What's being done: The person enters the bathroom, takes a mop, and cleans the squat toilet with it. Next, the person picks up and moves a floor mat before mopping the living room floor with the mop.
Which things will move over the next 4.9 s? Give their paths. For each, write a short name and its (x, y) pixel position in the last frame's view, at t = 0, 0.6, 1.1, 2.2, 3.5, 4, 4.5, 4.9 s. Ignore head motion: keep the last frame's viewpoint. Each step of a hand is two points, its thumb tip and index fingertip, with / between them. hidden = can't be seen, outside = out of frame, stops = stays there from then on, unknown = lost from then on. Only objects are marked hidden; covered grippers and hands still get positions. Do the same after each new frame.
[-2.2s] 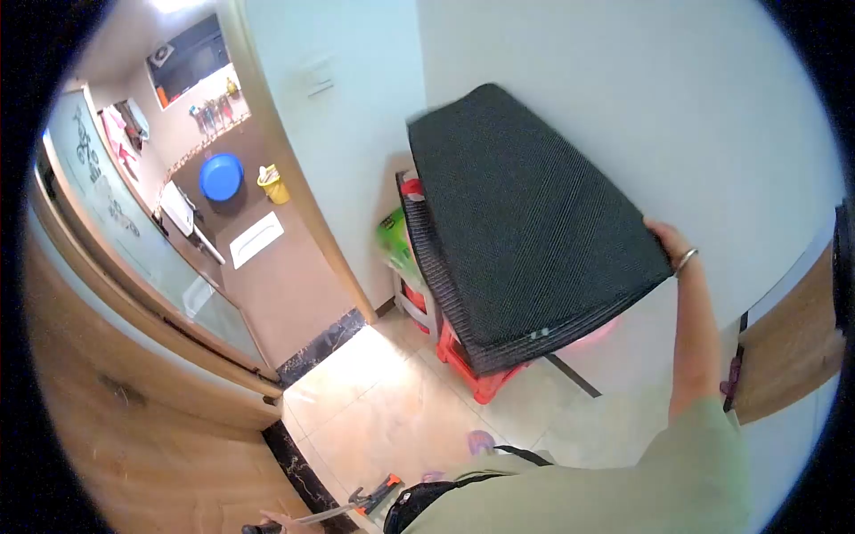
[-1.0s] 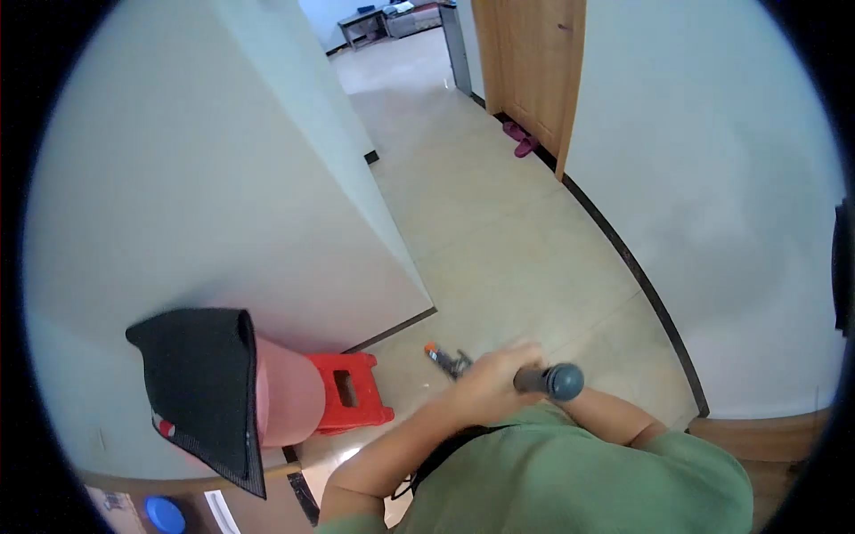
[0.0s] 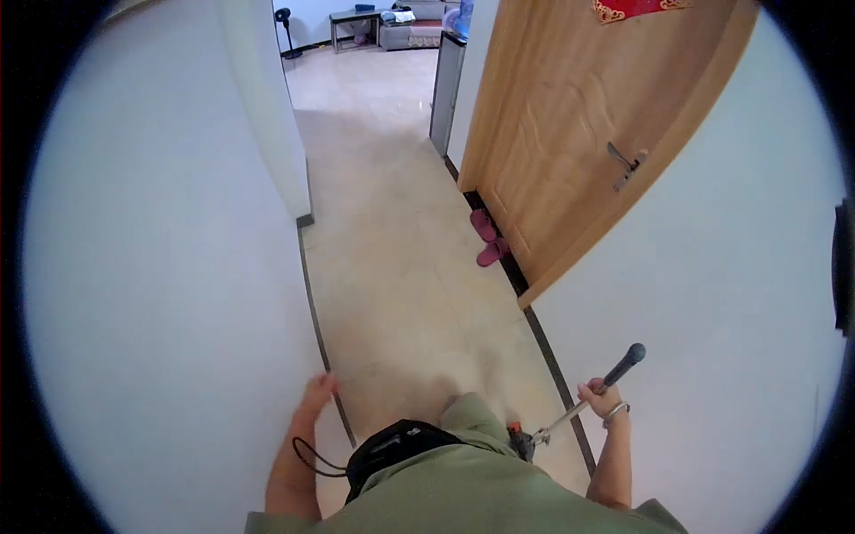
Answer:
sponge mop with gray and orange head: (568, 415) (494, 181) (439, 78) (381, 11) outside (473, 9) (504, 13) (523, 18)
left hand: (335, 385)/(338, 393) (354, 387)/(353, 391) (315, 215)/(311, 223) (310, 110)/(307, 114) (425, 17)/(430, 14) (424, 17)/(422, 18) (439, 29)/(435, 30) (509, 18)/(509, 19)
right hand: (582, 392)/(586, 400) (491, 160)/(498, 166) (457, 74)/(457, 77) (391, 0)/(392, 2) outside (474, 9)/(474, 10) (518, 11)/(516, 12) (533, 14)/(530, 14)

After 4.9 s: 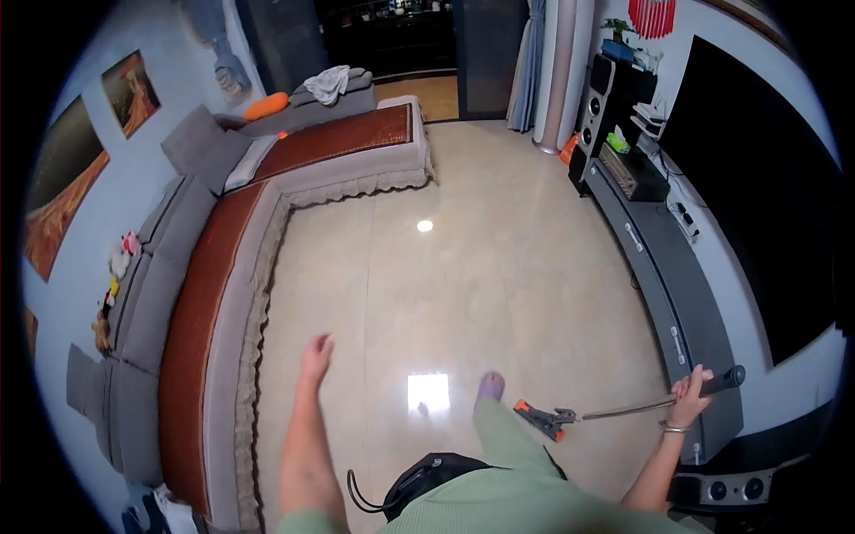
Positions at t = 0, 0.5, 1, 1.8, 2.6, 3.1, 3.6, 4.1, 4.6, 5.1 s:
sponge mop with gray and orange head: (628, 410) (570, 208) (516, 112) (470, 74) (444, 85) (439, 94) (451, 114) (479, 120) (475, 98) (464, 111)
left hand: (332, 347)/(330, 342) (325, 321)/(321, 327) (342, 234)/(340, 240) (475, 96)/(478, 95) (447, 98)/(447, 99) (438, 105)/(442, 104) (449, 128)/(457, 129) (479, 129)/(488, 133) (479, 110)/(479, 112) (467, 122)/(467, 123)
right hand: (699, 365)/(694, 381) (596, 175)/(599, 185) (536, 88)/(538, 93) (465, 54)/(468, 53) (443, 72)/(447, 76) (440, 94)/(444, 94) (459, 107)/(462, 109) (485, 83)/(490, 88) (480, 82)/(483, 85) (468, 100)/(471, 103)

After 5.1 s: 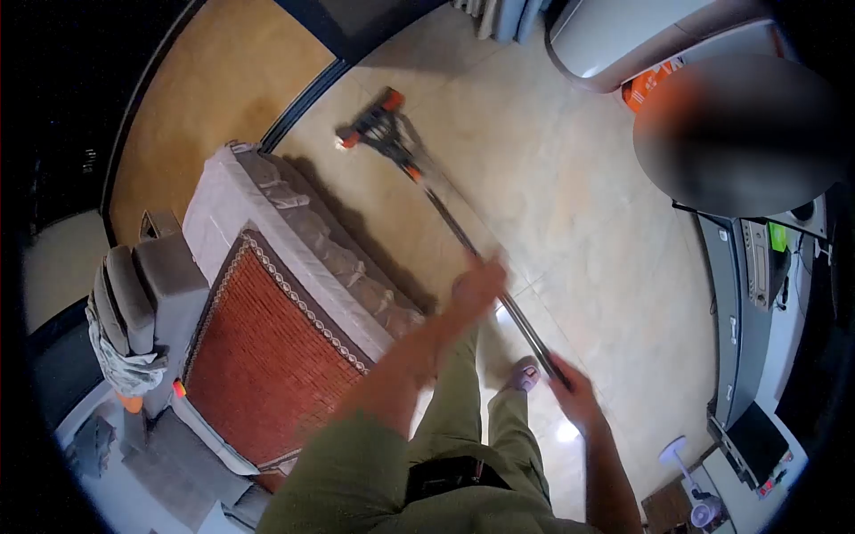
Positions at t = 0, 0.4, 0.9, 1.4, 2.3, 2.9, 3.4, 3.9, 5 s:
sponge mop with gray and orange head: (468, 246) (572, 367) (514, 145) (643, 397) (604, 83) (694, 247) (634, 82) (700, 333) (717, 401)
left hand: (501, 286)/(496, 278) (601, 437)/(599, 440) (492, 184)/(510, 150) (643, 447)/(664, 437) (599, 140)/(601, 107) (725, 326)/(727, 322) (605, 120)/(609, 93) (699, 388)/(706, 380) (711, 436)/(711, 431)
right hand: (555, 387)/(557, 363) (652, 508)/(646, 515) (560, 243)/(560, 220) (676, 488)/(670, 494) (654, 170)/(651, 153) (763, 380)/(761, 369) (677, 167)/(672, 152) (722, 433)/(718, 428) (726, 474)/(724, 473)

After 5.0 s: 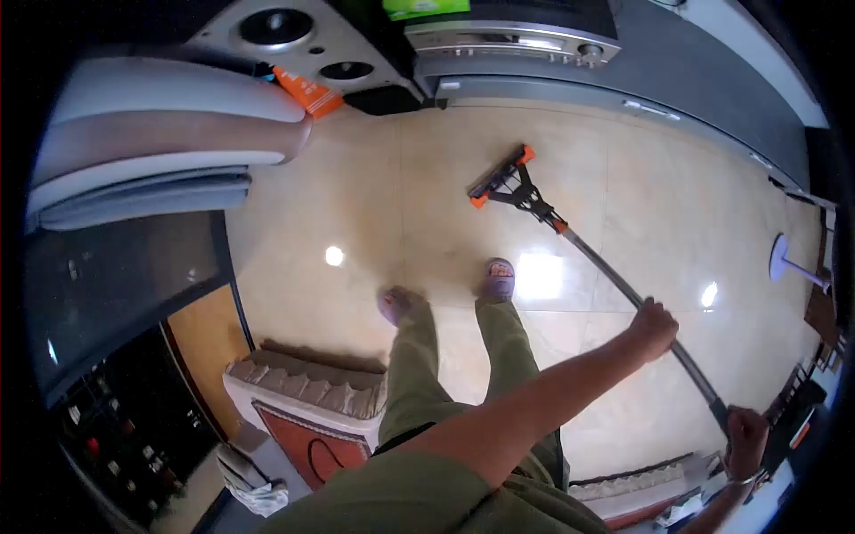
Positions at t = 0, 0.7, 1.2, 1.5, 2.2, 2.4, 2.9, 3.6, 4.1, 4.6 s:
sponge mop with gray and orange head: (623, 288) (488, 337) (395, 338) (287, 364) (632, 388) (589, 376) (460, 394) (437, 404) (438, 419) (462, 444)
left hand: (666, 345)/(661, 336) (545, 369)/(541, 347) (440, 351)/(441, 348) (324, 377)/(301, 358) (675, 417)/(686, 404) (635, 386)/(636, 375) (511, 395)/(503, 383) (477, 407)/(473, 400) (455, 410)/(447, 400) (485, 433)/(478, 426)
right hand: (732, 419)/(731, 414) (589, 430)/(598, 427) (476, 417)/(486, 413) (332, 399)/(326, 385) (735, 453)/(736, 437) (696, 429)/(696, 418) (554, 444)/(557, 434) (521, 446)/(520, 436) (507, 471)/(508, 456) (537, 502)/(538, 486)

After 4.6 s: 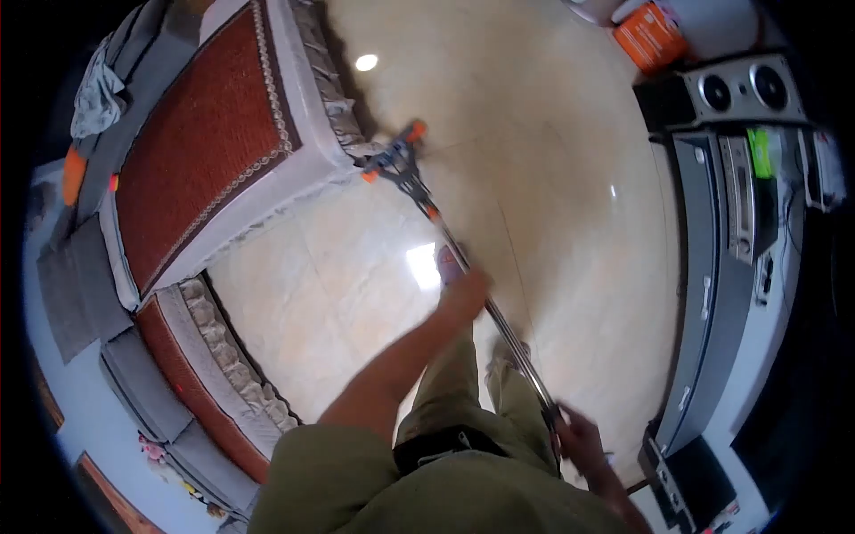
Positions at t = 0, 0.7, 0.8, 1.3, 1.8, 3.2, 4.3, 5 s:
sponge mop with gray and orange head: (477, 284) (592, 468) (591, 469) (555, 382) (576, 385) (619, 441) (700, 332) (718, 327)
left hand: (482, 302)/(485, 288) (579, 472)/(589, 463) (579, 472)/(587, 464) (538, 383)/(541, 372) (574, 424)/(576, 419) (611, 473)/(612, 470) (683, 371)/(695, 356) (691, 347)/(701, 329)
right hand: (559, 429)/(560, 408) (627, 532)/(623, 530) (626, 531)/(623, 528) (571, 454)/(575, 438) (597, 474)/(596, 466) (621, 506)/(617, 503) (701, 411)/(699, 405) (702, 399)/(707, 386)

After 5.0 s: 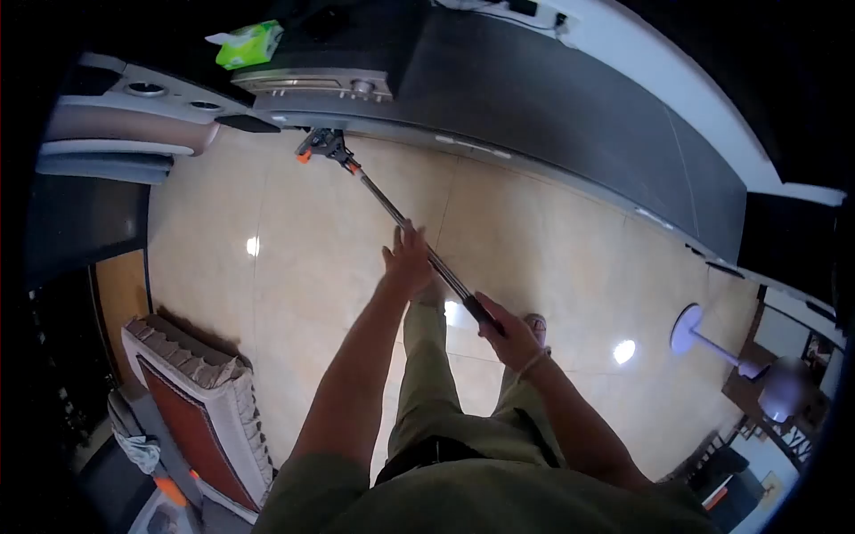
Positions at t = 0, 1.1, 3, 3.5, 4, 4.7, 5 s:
sponge mop with gray and orange head: (403, 223) (608, 350) (591, 414) (635, 429) (430, 441) (654, 434) (659, 441)
left hand: (437, 270)/(427, 233) (603, 372)/(611, 355) (602, 419)/(601, 410) (649, 448)/(656, 438) (430, 433)/(425, 419) (658, 447)/(666, 437) (668, 461)/(674, 453)
right hand: (490, 332)/(489, 301) (666, 421)/(663, 410) (647, 456)/(645, 448) (696, 461)/(696, 465) (495, 468)/(482, 455) (703, 462)/(704, 456) (706, 476)/(706, 475)

